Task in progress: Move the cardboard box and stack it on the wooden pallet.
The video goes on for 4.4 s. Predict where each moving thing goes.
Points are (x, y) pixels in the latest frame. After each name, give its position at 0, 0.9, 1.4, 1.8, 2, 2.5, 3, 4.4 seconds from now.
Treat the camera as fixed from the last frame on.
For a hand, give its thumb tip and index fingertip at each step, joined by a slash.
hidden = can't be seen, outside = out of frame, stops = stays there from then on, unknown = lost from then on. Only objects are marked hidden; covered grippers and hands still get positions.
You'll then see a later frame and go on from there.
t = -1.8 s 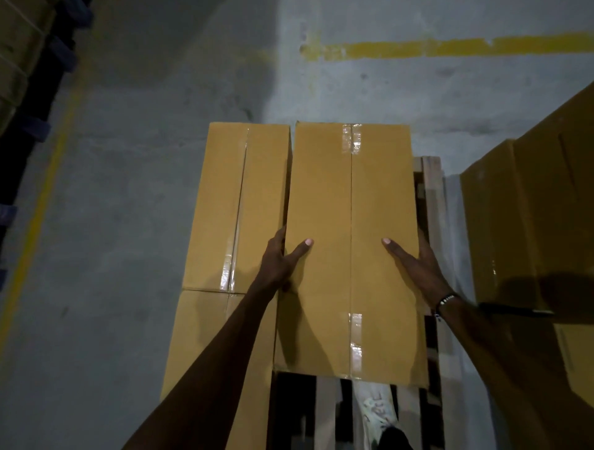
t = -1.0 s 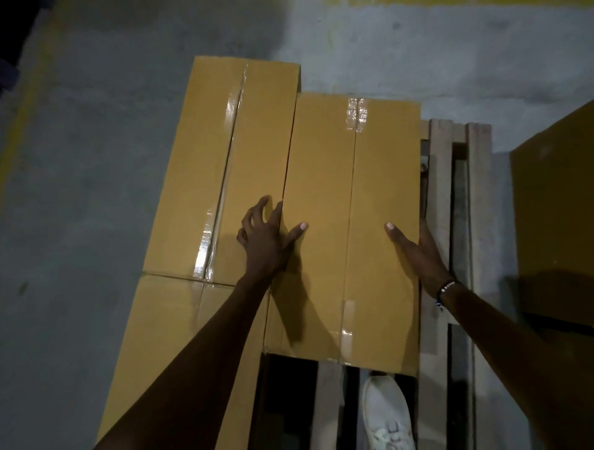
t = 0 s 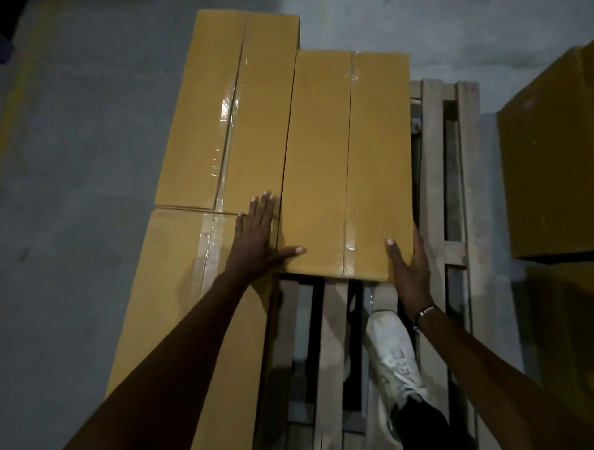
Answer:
cardboard box with clear tape: (347, 165) (349, 134) (349, 127) (346, 139) stops
left hand: (303, 249)/(270, 196) (305, 234)/(274, 200) (307, 226)/(275, 200) (294, 242)/(271, 203) (276, 266)/(257, 212) unknown
right hand: (389, 241)/(410, 222) (390, 202)/(411, 188) (388, 195)/(410, 181) (404, 197)/(431, 178) (451, 200)/(475, 173) unknown

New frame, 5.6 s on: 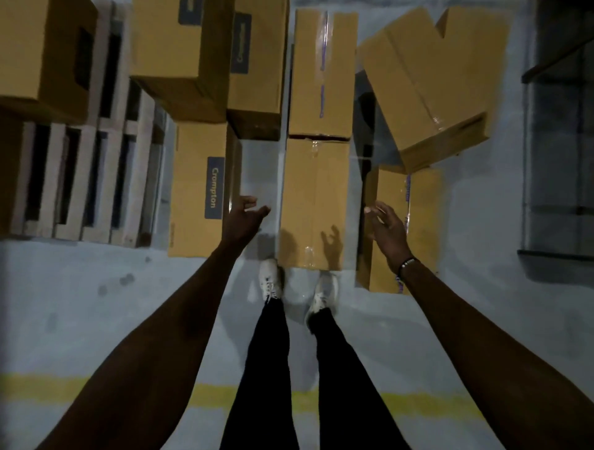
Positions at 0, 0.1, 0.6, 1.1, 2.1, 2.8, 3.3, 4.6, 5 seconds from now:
cardboard box with crumpled tape and dented end: (315, 204) (315, 204) (315, 204) (317, 202) (297, 235) outside outside outside outside
left hand: (269, 207)/(256, 204) (273, 207)/(258, 202) (290, 205)/(275, 199) (300, 202)/(290, 200) (228, 251)/(183, 219) outside outside outside outside
right hand: (364, 211)/(373, 204) (357, 209)/(368, 203) (339, 207)/(354, 203) (338, 208)/(344, 204) (362, 222)/(376, 178) outside outside outside outside

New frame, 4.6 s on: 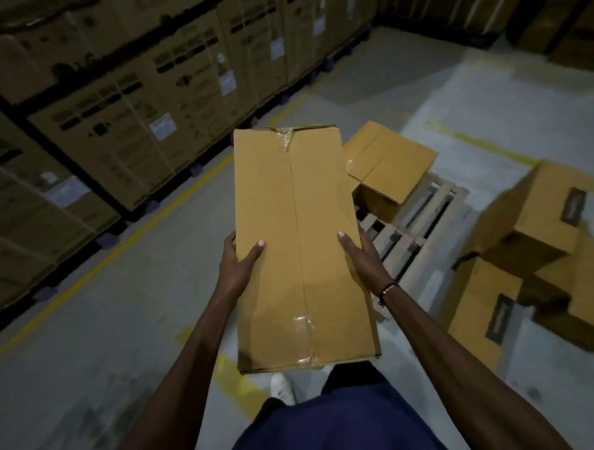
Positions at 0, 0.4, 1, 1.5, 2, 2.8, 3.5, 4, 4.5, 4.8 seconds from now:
cardboard box with crumpled tape and dented end: (299, 249) (335, 237) (367, 211) (366, 225) (357, 240) (353, 245) (353, 245) (353, 241) (358, 238) (362, 234)
left hand: (262, 240)/(240, 230) (303, 206)/(287, 198) (345, 178)/(334, 170) (345, 192)/(340, 185) (339, 210)/(337, 206) (336, 221)/(333, 211) (332, 225)/(332, 215) (317, 243)/(319, 230) (306, 253)/(316, 231) (308, 249)/(317, 231)
right hand: (340, 233)/(345, 221) (371, 225)/(383, 220) (395, 198)/(404, 201) (384, 208)/(394, 217) (372, 228)/(380, 232) (364, 236)/(372, 238) (361, 240)/(371, 242) (349, 255)/(363, 257) (346, 262)/(358, 264) (349, 258)/(361, 260)

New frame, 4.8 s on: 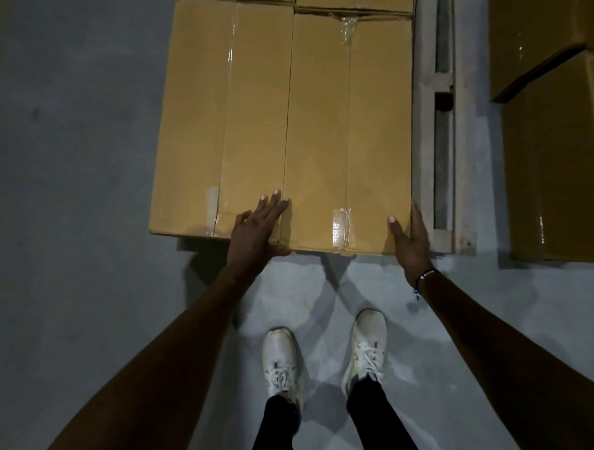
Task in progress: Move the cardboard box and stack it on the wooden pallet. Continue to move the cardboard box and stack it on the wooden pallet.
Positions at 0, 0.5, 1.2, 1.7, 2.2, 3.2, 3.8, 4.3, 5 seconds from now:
left hand: (294, 253)/(284, 199) (287, 252)/(285, 200) (431, 41)/outside unknown
right hand: (391, 216)/(411, 200) (389, 217)/(407, 201) outside unknown

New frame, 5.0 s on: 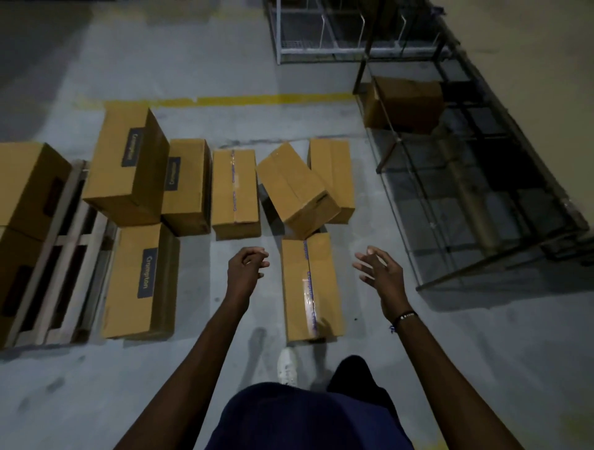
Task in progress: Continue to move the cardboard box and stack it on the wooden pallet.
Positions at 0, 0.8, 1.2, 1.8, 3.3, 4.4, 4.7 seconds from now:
cardboard box with long glossy tape seam: (297, 189) (297, 189) (297, 189) (297, 189) (302, 155) outside outside
left hand: (260, 253)/(264, 252) (281, 165)/(280, 170) (268, 173)/(265, 181) (272, 185)/(270, 192) (281, 138)/(261, 145) outside outside
right hand: (368, 252)/(366, 250) (347, 142)/(347, 141) (318, 150)/(322, 149) (298, 169)/(303, 166) (338, 123)/(336, 112) outside/(13, 423) outside

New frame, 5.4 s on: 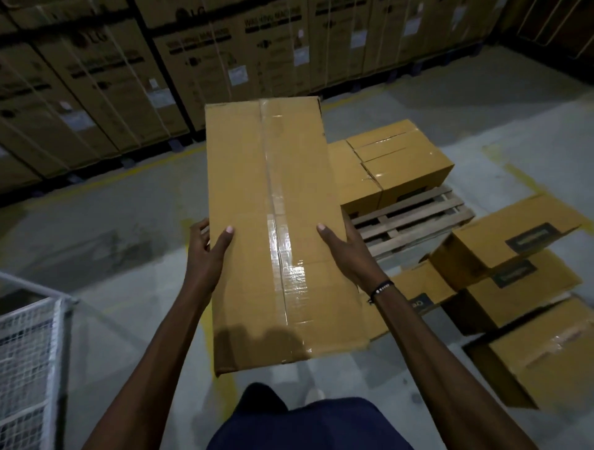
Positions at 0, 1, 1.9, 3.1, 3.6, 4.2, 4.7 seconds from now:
cardboard box with long glossy tape seam: (278, 232) (334, 130) (401, 119) (435, 185) (423, 194) stops
left hand: (230, 226)/(214, 218) (316, 107)/(314, 102) (389, 98)/(387, 95) (428, 172)/(427, 169) (416, 182)/(414, 179) (407, 187)/(410, 183) (389, 194)/(396, 188)
right hand: (319, 224)/(332, 203) (359, 131)/(379, 129) (423, 126)/(440, 128) (447, 192)/(455, 198) (435, 200)/(441, 208) (434, 203)/(440, 213) (411, 213)/(423, 219)

